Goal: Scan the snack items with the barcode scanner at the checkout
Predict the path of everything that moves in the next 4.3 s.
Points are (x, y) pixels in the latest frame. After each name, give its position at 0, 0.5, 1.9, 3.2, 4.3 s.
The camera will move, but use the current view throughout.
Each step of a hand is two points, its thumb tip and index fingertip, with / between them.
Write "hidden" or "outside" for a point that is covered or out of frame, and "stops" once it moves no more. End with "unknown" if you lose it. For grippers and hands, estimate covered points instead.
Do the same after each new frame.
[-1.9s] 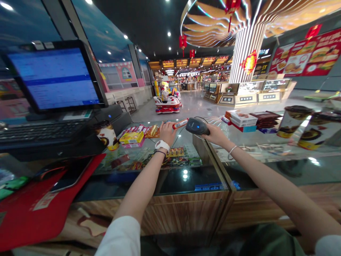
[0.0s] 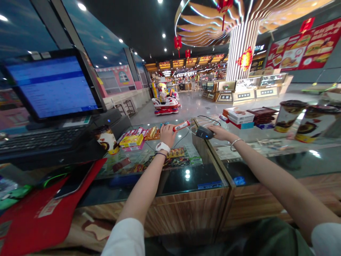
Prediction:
red candy stick pack: (181, 126) (183, 127) (155, 130) (144, 136) hidden
left hand: (176, 131)/(177, 128) (178, 131)/(179, 127) (148, 134)/(150, 122) (142, 141)/(143, 136) (150, 141)/(150, 132)
right hand: (212, 135)/(205, 132) (213, 132)/(203, 129) (159, 135)/(157, 134) (145, 137)/(147, 136) (155, 137)/(150, 130)

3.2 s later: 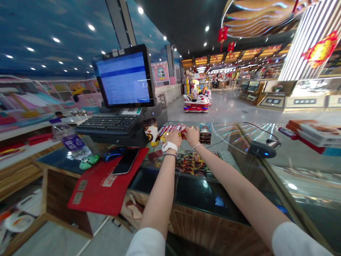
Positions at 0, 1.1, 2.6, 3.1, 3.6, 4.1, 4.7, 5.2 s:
purple candy stick pack: (288, 133) (288, 133) (288, 133) (288, 133) (283, 127) (288, 121) (256, 125) (247, 139)
left hand: (180, 136)/(181, 131) (189, 138)/(190, 128) (273, 143)/(275, 131) (272, 142)/(275, 131) (272, 142)/(274, 132) (274, 141)/(279, 129) (237, 137)/(242, 124) (230, 139)/(233, 129)
right hand: (184, 132)/(185, 132) (195, 135)/(191, 127) (279, 132)/(275, 126) (279, 133)/(278, 128) (281, 134)/(276, 133) (283, 133)/(276, 130) (255, 137)/(247, 134) (250, 148)/(243, 145)

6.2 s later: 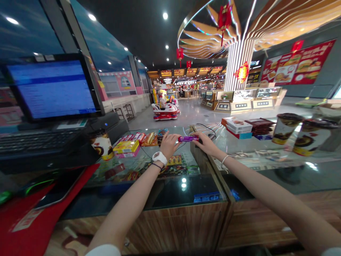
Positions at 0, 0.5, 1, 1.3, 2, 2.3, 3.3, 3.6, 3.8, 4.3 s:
black barcode scanner: (212, 134) (212, 134) (212, 134) (212, 134) (212, 134) (205, 142) (206, 127) (202, 124) (192, 136) (188, 141)
purple candy stick pack: (188, 139) (189, 137) (188, 138) (189, 137) (188, 138) (185, 136) (181, 134) (177, 134) stops
left hand: (181, 141)/(181, 137) (183, 141)/(183, 135) (182, 141)/(183, 135) (183, 141)/(184, 134) (180, 140)/(183, 135) (179, 140)/(181, 134) (174, 138)/(175, 134) (172, 137)/(172, 134) (171, 137)/(170, 135) (170, 139)/(170, 136)
right hand: (193, 141)/(191, 136) (195, 139)/(193, 135) (194, 141)/(191, 134) (195, 140)/(192, 136) (204, 133)/(201, 127) (217, 140)/(207, 135) (207, 136)/(206, 129) (201, 134)/(199, 131) (193, 144)/(193, 140) (191, 149)/(193, 145)

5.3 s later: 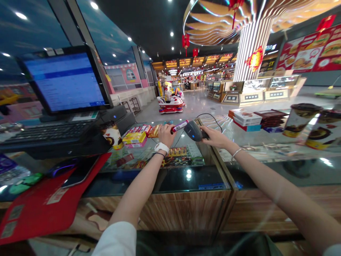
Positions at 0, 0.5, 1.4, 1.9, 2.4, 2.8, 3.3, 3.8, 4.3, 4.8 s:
black barcode scanner: (196, 132) (204, 135) stops
purple candy stick pack: (180, 127) (182, 127) (185, 127) (189, 131) (174, 132) (157, 127) (146, 131) (147, 131) (147, 132) (148, 127)
left hand: (176, 130)/(176, 128) (177, 131)/(177, 127) (179, 131)/(181, 127) (182, 133)/(184, 127) (167, 132)/(170, 126) (148, 129)/(151, 123) (142, 135)/(142, 131) (142, 136)/(144, 135) (142, 136)/(145, 135) (142, 134)/(143, 131)
right hand: (202, 140)/(196, 129) (213, 137)/(204, 132) (213, 131)/(204, 123) (199, 135)/(194, 128) (179, 137)/(175, 134) (161, 132)/(158, 128) (149, 131)/(148, 128) (149, 131)/(149, 129) (151, 134)/(151, 131) (152, 135)/(149, 129)

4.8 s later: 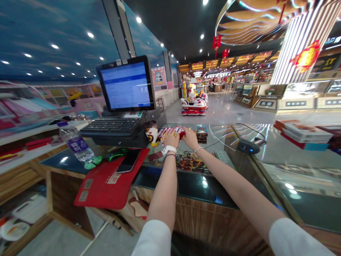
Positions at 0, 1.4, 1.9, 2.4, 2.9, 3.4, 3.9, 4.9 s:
white and orange snack box: (305, 132) (305, 132) (305, 132) (305, 132) (307, 119) (312, 119) (296, 118) (223, 131)
left hand: (176, 133)/(177, 130) (270, 151)/(271, 140) (295, 148)/(295, 137) (296, 141)/(299, 129) (295, 140)/(302, 128) (294, 141)/(300, 128) (277, 141)/(285, 128) (208, 134)/(212, 129)
right hand: (185, 135)/(182, 129) (278, 152)/(277, 136) (306, 143)/(304, 128) (310, 138)/(305, 123) (312, 135)/(306, 125) (310, 132)/(305, 127) (294, 131)/(288, 126) (235, 139)/(228, 135)

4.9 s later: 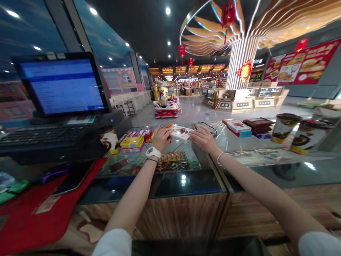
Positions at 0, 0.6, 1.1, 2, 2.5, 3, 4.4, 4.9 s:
black barcode scanner: (199, 139) (199, 139) (199, 139) (199, 139) (204, 140) (210, 130) (198, 138) (198, 138)
white and orange snack box: (179, 132) (184, 136) (188, 134) (187, 137) (188, 137) (189, 137) (186, 134) (185, 134)
left hand: (170, 136)/(174, 131) (175, 138)/(178, 134) (182, 139)/(182, 131) (181, 139)/(182, 136) (182, 141)/(184, 139) stops
right hand: (192, 138)/(187, 135) (197, 137)/(192, 133) (197, 137)/(191, 131) (206, 129)/(201, 123) (212, 142)/(202, 137) (213, 135)/(210, 127) (203, 144)/(204, 141) (203, 144)/(204, 141)

